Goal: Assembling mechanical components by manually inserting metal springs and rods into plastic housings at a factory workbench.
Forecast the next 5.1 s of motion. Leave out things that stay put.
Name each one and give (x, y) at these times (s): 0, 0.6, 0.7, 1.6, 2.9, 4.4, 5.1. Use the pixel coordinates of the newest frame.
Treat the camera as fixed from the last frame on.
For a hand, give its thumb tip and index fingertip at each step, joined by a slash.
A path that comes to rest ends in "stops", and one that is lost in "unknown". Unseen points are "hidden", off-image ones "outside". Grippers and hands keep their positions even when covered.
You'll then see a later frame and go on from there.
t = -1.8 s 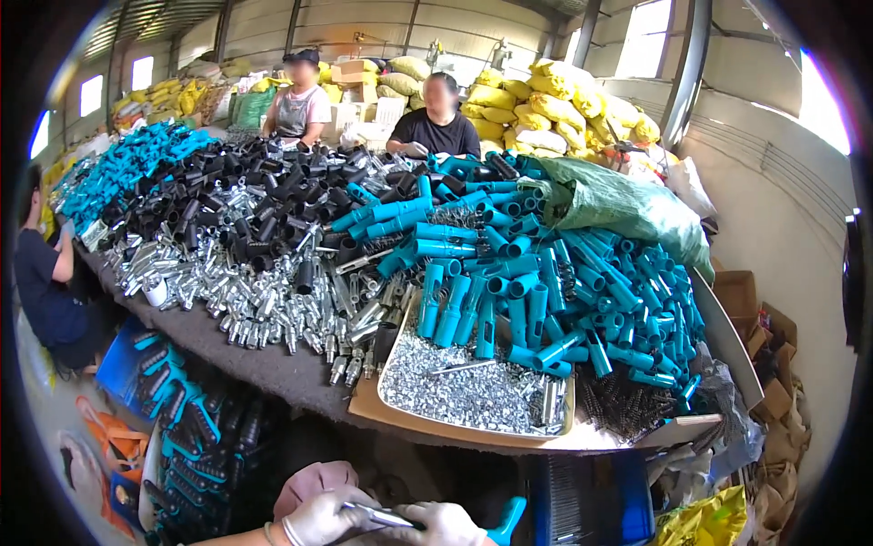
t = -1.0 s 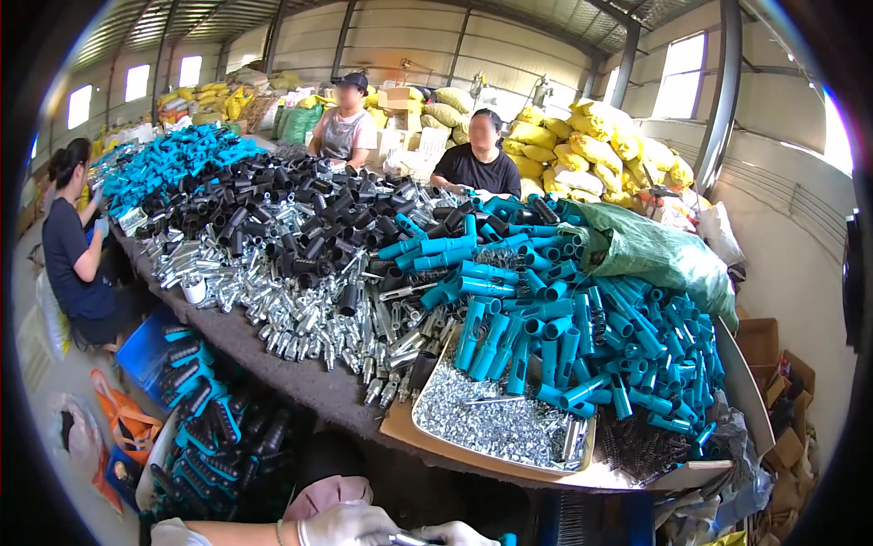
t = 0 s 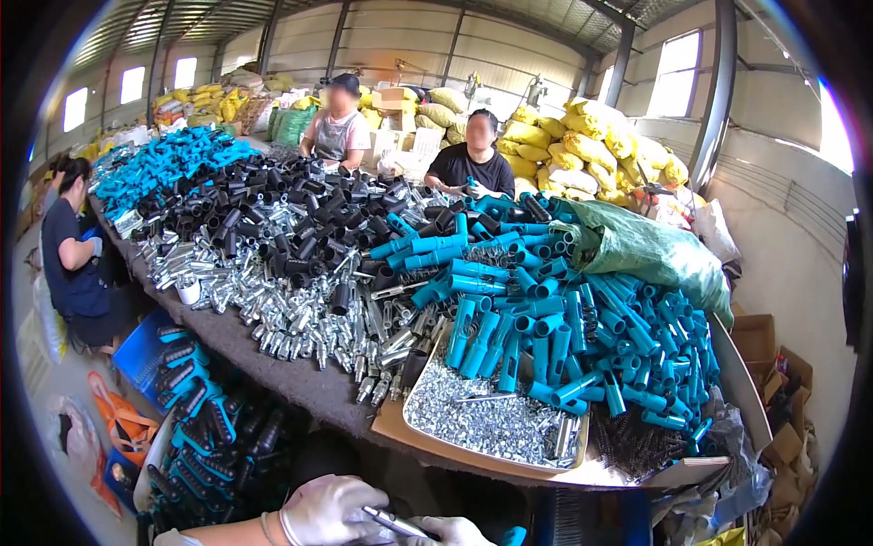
teal and black handle assembly with metal tip: (434, 536) (426, 532) (423, 532) (392, 515) hidden (206, 390) (191, 368)
left hand: (379, 519)/(383, 507) (377, 526)/(385, 517) (376, 518)/(383, 512) (386, 527)/(392, 510) (404, 523)/(402, 519) (214, 372)/(204, 355) (318, 367)/(317, 356)
right hand: (406, 543)/(404, 527) (402, 541)/(401, 523) (401, 541)/(400, 523) (423, 490)/(429, 483) (402, 488)/(406, 482) (423, 516)/(420, 514) (394, 359)/(396, 356)

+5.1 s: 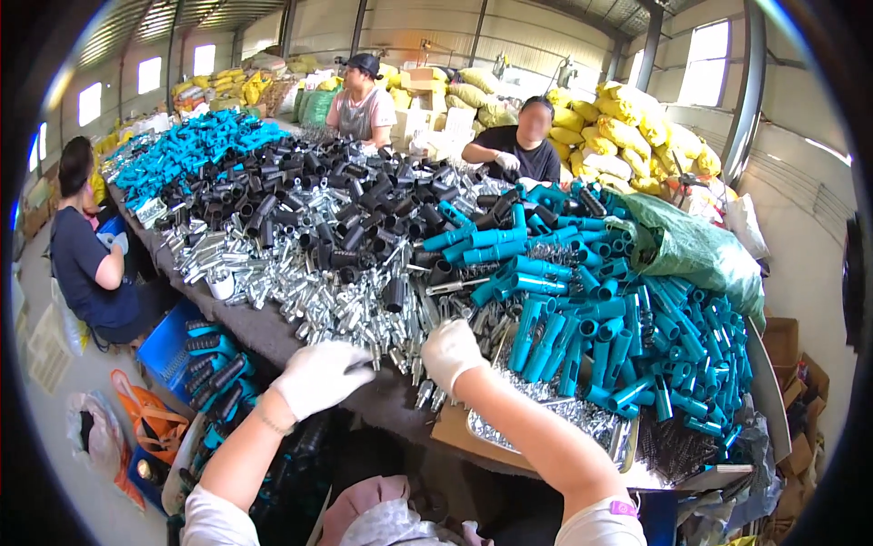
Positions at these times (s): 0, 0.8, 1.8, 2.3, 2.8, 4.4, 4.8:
silver metal tube: (439, 352) (438, 449) (379, 467) (372, 457) (387, 387) (429, 494) (427, 498)
coiled metal spring: hidden hidden hidden (494, 265) (437, 456) (467, 539) (465, 544)
left hand: (367, 371)/(364, 357) (400, 361)/(405, 337) (392, 489)/(382, 435) (388, 479)/(369, 426) (391, 391)/(377, 358) unknown
right hand: (445, 357)/(446, 353) (434, 455)/(440, 438) (470, 297)/(470, 297) (489, 262)/(491, 264) (449, 433)/(443, 436) (459, 537)/(453, 532) (457, 540)/(446, 535)

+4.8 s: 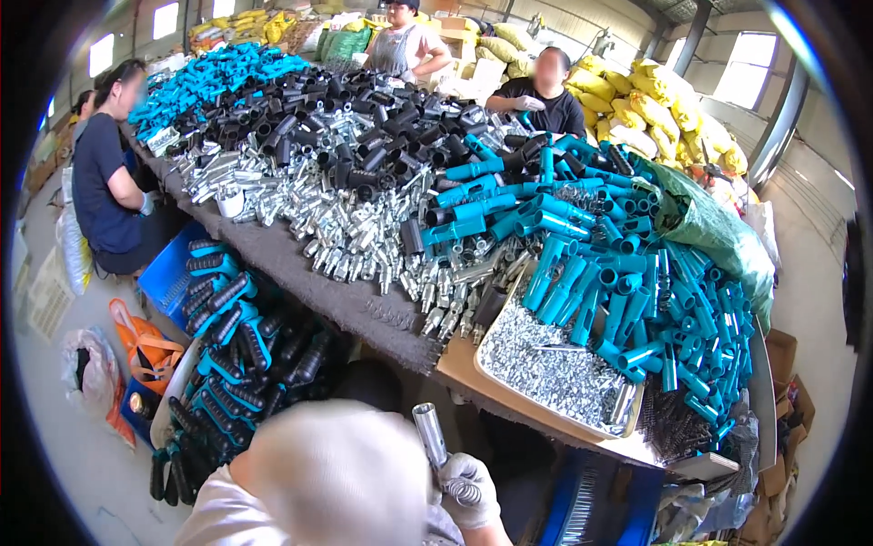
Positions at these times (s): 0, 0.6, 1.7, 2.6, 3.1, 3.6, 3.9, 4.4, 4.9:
silver metal tube: (431, 435) (450, 424) (430, 422) (434, 475) (434, 469) (439, 472) (450, 472) (455, 470) (461, 472)
stepped metal fitting: hidden (462, 302) (466, 451) (457, 477) (456, 472) (462, 473) (474, 472) (482, 468) (489, 471)
coiled metal spring: (462, 490) (469, 476) (475, 463) hidden hidden hidden hidden hidden hidden
left hand: (346, 479)/(361, 491) (464, 313)/(457, 291) (444, 428)/(438, 391) (433, 484)/(441, 470) (432, 482)/(437, 465) (442, 482)/(444, 466) (457, 480)/(459, 462) (464, 481)/(464, 462) (472, 483)/(470, 466)
right hand: (455, 484)/(445, 478) (469, 475)/(458, 470) (470, 460)/(457, 455) (589, 521)/(589, 518) (565, 513)/(564, 503) (584, 445)/(592, 445) (602, 412)/(607, 413) (622, 378)/(620, 379) (632, 415)/(627, 416)

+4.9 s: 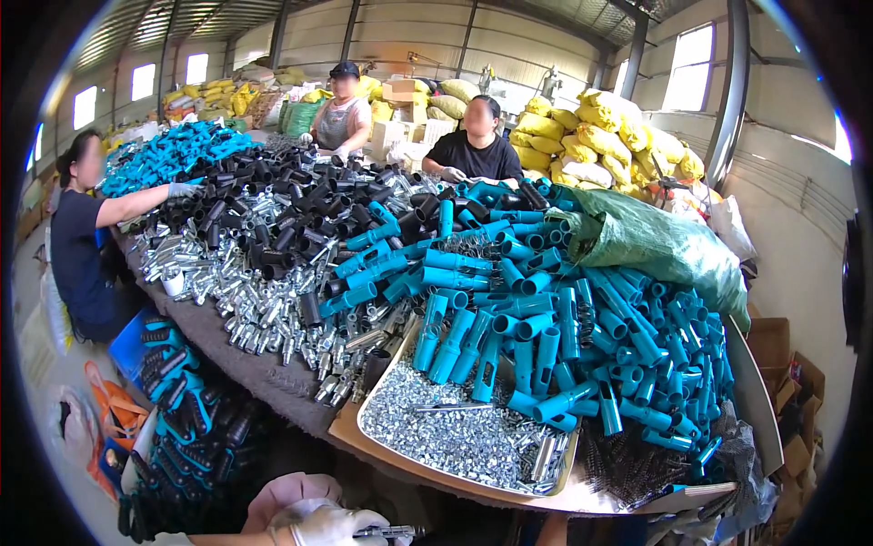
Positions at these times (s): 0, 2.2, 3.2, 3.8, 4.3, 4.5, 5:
silver metal tube: (374, 531) (303, 497) (308, 516) (305, 519) (285, 492) (274, 480) (246, 477)
stepped metal fitting: (404, 531) (340, 491) (349, 522) (343, 527) (321, 491) (308, 478) (275, 472)
thin metal rod: hidden (412, 512) (394, 525) (370, 530) hidden hidden hidden
left hand: (386, 543)/(383, 525) (318, 517)/(314, 489) (317, 526)/(324, 512) (321, 536)/(323, 517) (301, 508)/(300, 486) (286, 493)/(285, 473) (259, 486)/(256, 470)
right hand: (590, 456)/(585, 457) (437, 521)/(437, 516) (394, 533)/(397, 523) (355, 536)/(361, 518) (340, 523)/(340, 492) (327, 509)/(327, 481) (361, 308)/(355, 303)

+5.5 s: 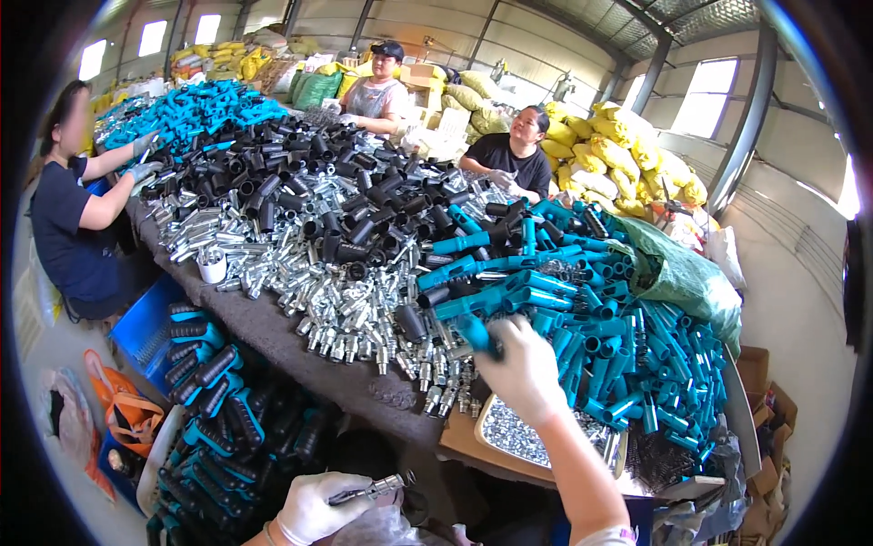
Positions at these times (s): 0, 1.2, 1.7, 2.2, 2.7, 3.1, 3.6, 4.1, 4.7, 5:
silver metal tube: (352, 494) outside outside hidden hidden hidden hidden hidden hidden hidden
teal slotted plastic housing: (479, 336) outside outside (496, 542) (481, 538) (470, 531) (470, 532) (469, 533) (479, 535) (482, 538)
left hand: (371, 503)/(365, 484) outside outside outside/(500, 532) outside/(480, 526) (456, 545)/(457, 523) outside/(470, 523) outside/(468, 523) outside/(476, 521) outside/(490, 523)
right hand: (484, 349)/(493, 335) outside/(487, 543) outside/(485, 536) (587, 458)/(591, 457) (594, 464)/(596, 464) (492, 528)/(496, 523) (492, 536)/(493, 532) (489, 541)/(489, 532) (511, 516)/(501, 516) (477, 537)/(461, 530)

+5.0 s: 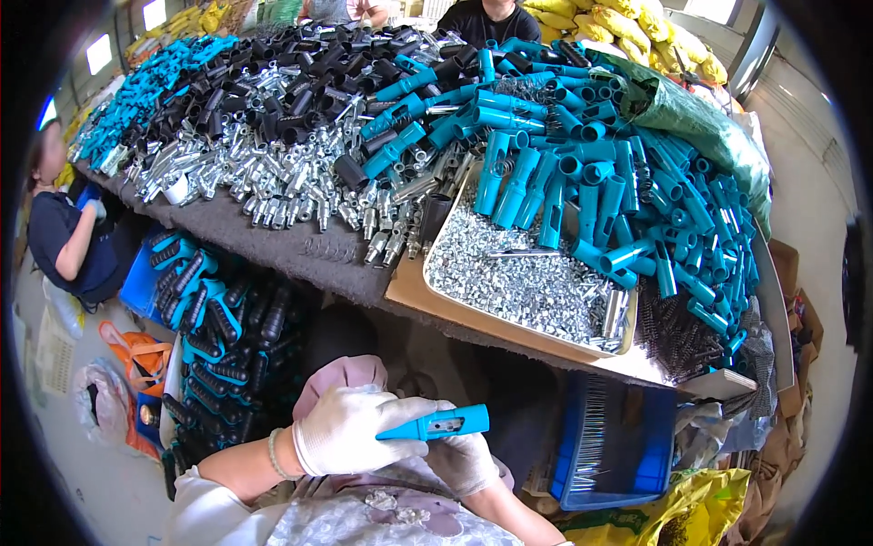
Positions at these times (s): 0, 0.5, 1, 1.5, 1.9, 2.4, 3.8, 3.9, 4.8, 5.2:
left hand: (416, 446)/(444, 404) (423, 447)/(445, 405) (422, 446)/(443, 405) (422, 447)/(438, 408) (421, 448)/(436, 406) (421, 445)/(437, 406) (423, 450)/(446, 408) (423, 450)/(447, 406) (404, 439)/(415, 410) (413, 431)/(421, 405)
right hand: (442, 423)/(429, 413) (437, 425)/(424, 407) (442, 421)/(418, 402) (444, 408)/(413, 404) (449, 406)/(418, 403) (445, 410)/(415, 400) (444, 418)/(425, 406) (447, 419)/(426, 405) (469, 413)/(456, 412) (471, 434)/(462, 434)

